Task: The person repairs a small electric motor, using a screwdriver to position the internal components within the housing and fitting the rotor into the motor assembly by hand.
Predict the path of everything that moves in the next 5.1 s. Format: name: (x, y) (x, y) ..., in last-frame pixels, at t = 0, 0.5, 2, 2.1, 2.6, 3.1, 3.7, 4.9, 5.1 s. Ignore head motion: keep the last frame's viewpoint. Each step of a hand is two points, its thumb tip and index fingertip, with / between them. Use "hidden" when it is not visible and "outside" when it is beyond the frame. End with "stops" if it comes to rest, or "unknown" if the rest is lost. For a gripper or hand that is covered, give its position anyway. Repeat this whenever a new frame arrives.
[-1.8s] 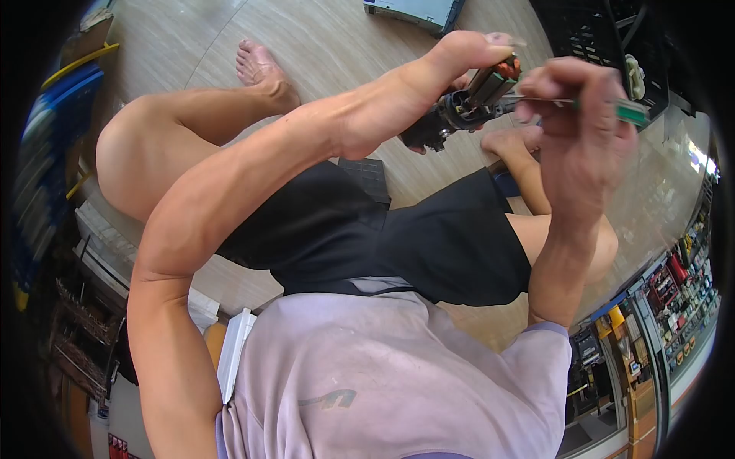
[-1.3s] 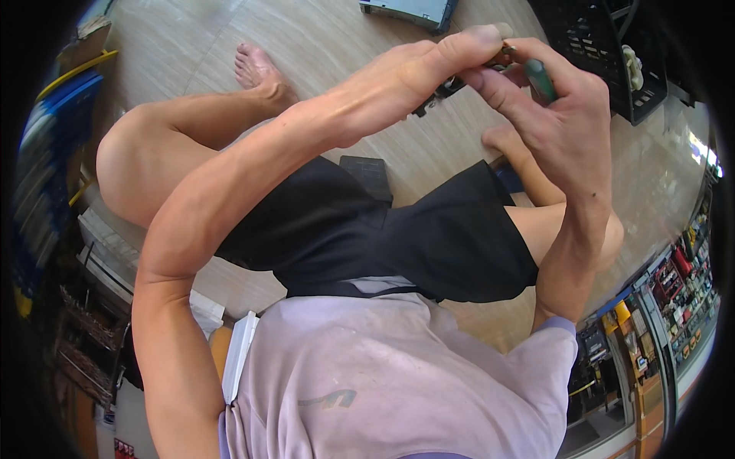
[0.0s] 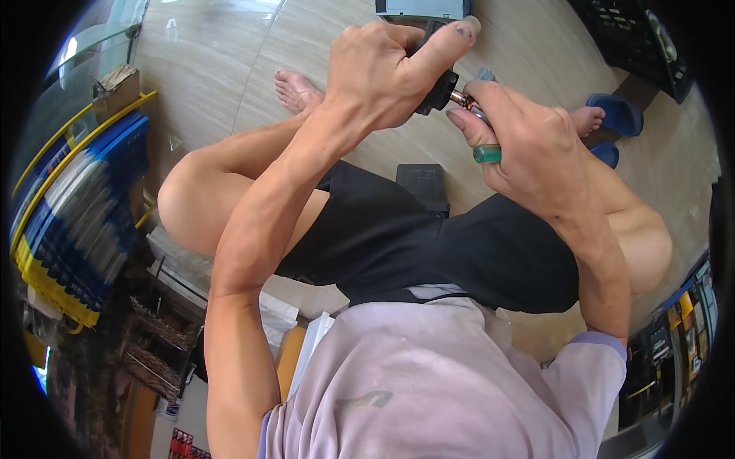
black and grey motor housing: (435, 83) (441, 86) (427, 56) (426, 53) (420, 81) (423, 101) (425, 82) (410, 100) (409, 106)
copper-wound rotor: (473, 107) (478, 109) (461, 110) (469, 114) (452, 108) (451, 129) (462, 106) (478, 110) (476, 110)
green-handled screwdriver: (488, 154) (501, 163) (506, 130) (497, 142) (461, 160) (459, 183) (466, 156) (539, 145) (528, 141)
left hand: (468, 36)/(413, 83) (466, 61)/(440, 70) (456, 59)/(400, 82) (458, 59)/(402, 85) (453, 48)/(406, 70) (453, 57)/(406, 93) (454, 30)/(426, 61) (439, 40)/(412, 91) (439, 44)/(420, 95)
right hand: (454, 119)/(481, 112) (460, 124)/(477, 101) (447, 118)/(453, 117) (444, 126)/(457, 122) (446, 120)/(463, 104) (432, 141)/(468, 133) (440, 121)/(477, 116) (477, 130)/(502, 99) (475, 132)/(498, 102)

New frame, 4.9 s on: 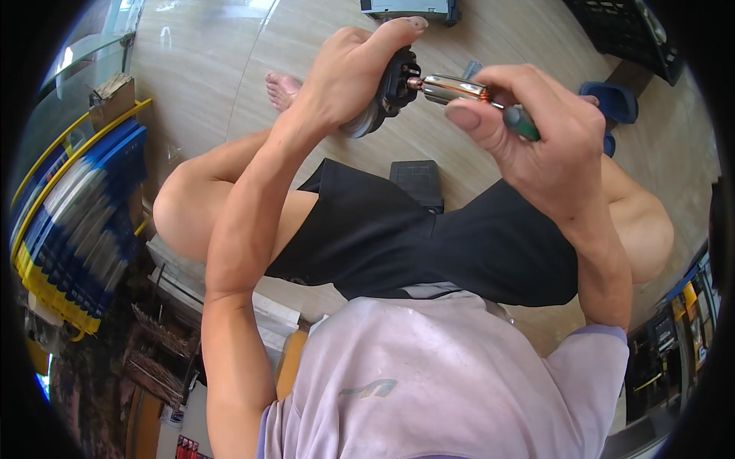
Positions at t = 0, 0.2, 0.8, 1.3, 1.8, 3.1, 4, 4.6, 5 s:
black and grey motor housing: (390, 90) (390, 96) (393, 121) (404, 135) (409, 145) (394, 159) (397, 178) (395, 181) (404, 183)
copper-wound rotor: (455, 91) (454, 92) (467, 93) (468, 74) (464, 75) (422, 77) (448, 116) (423, 120) (441, 131)
green-handled screwdriver: (521, 122) (510, 119) (518, 128) (526, 103) (520, 97) (503, 92) (509, 82) (524, 106) (537, 165)
left hand: (415, 28)/(393, 82) (416, 33)/(402, 85) (432, 54)/(442, 89) (424, 59)/(447, 106) (434, 76)/(441, 135) (439, 82)/(421, 158) (446, 101)/(456, 167) (446, 100)/(452, 162) (443, 101)/(462, 164)
right hand: (455, 111)/(480, 79) (454, 115)/(475, 82) (449, 116)/(439, 52) (459, 105)/(461, 56) (459, 106)/(450, 48) (583, 46)/(488, 72) (467, 64)/(455, 109) (475, 91)/(458, 129) (477, 149)/(459, 153)

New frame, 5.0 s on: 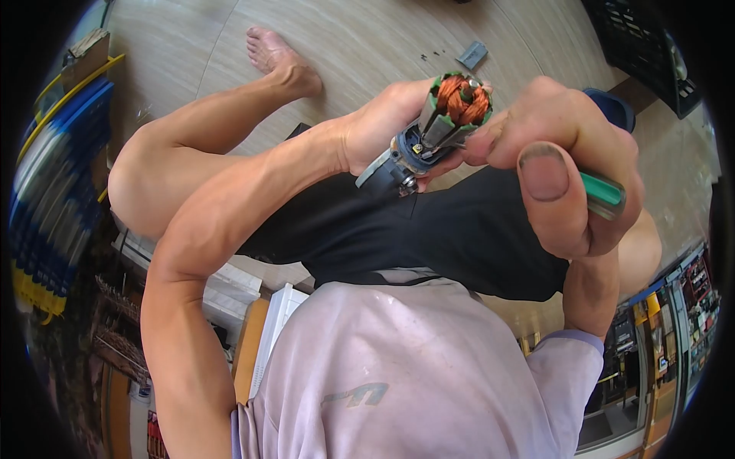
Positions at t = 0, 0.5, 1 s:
green-handled screwdriver: (595, 192) (580, 194) (579, 179)
right hand: (536, 155)/(498, 149) (520, 165)/(489, 152) (519, 146)/(489, 143)

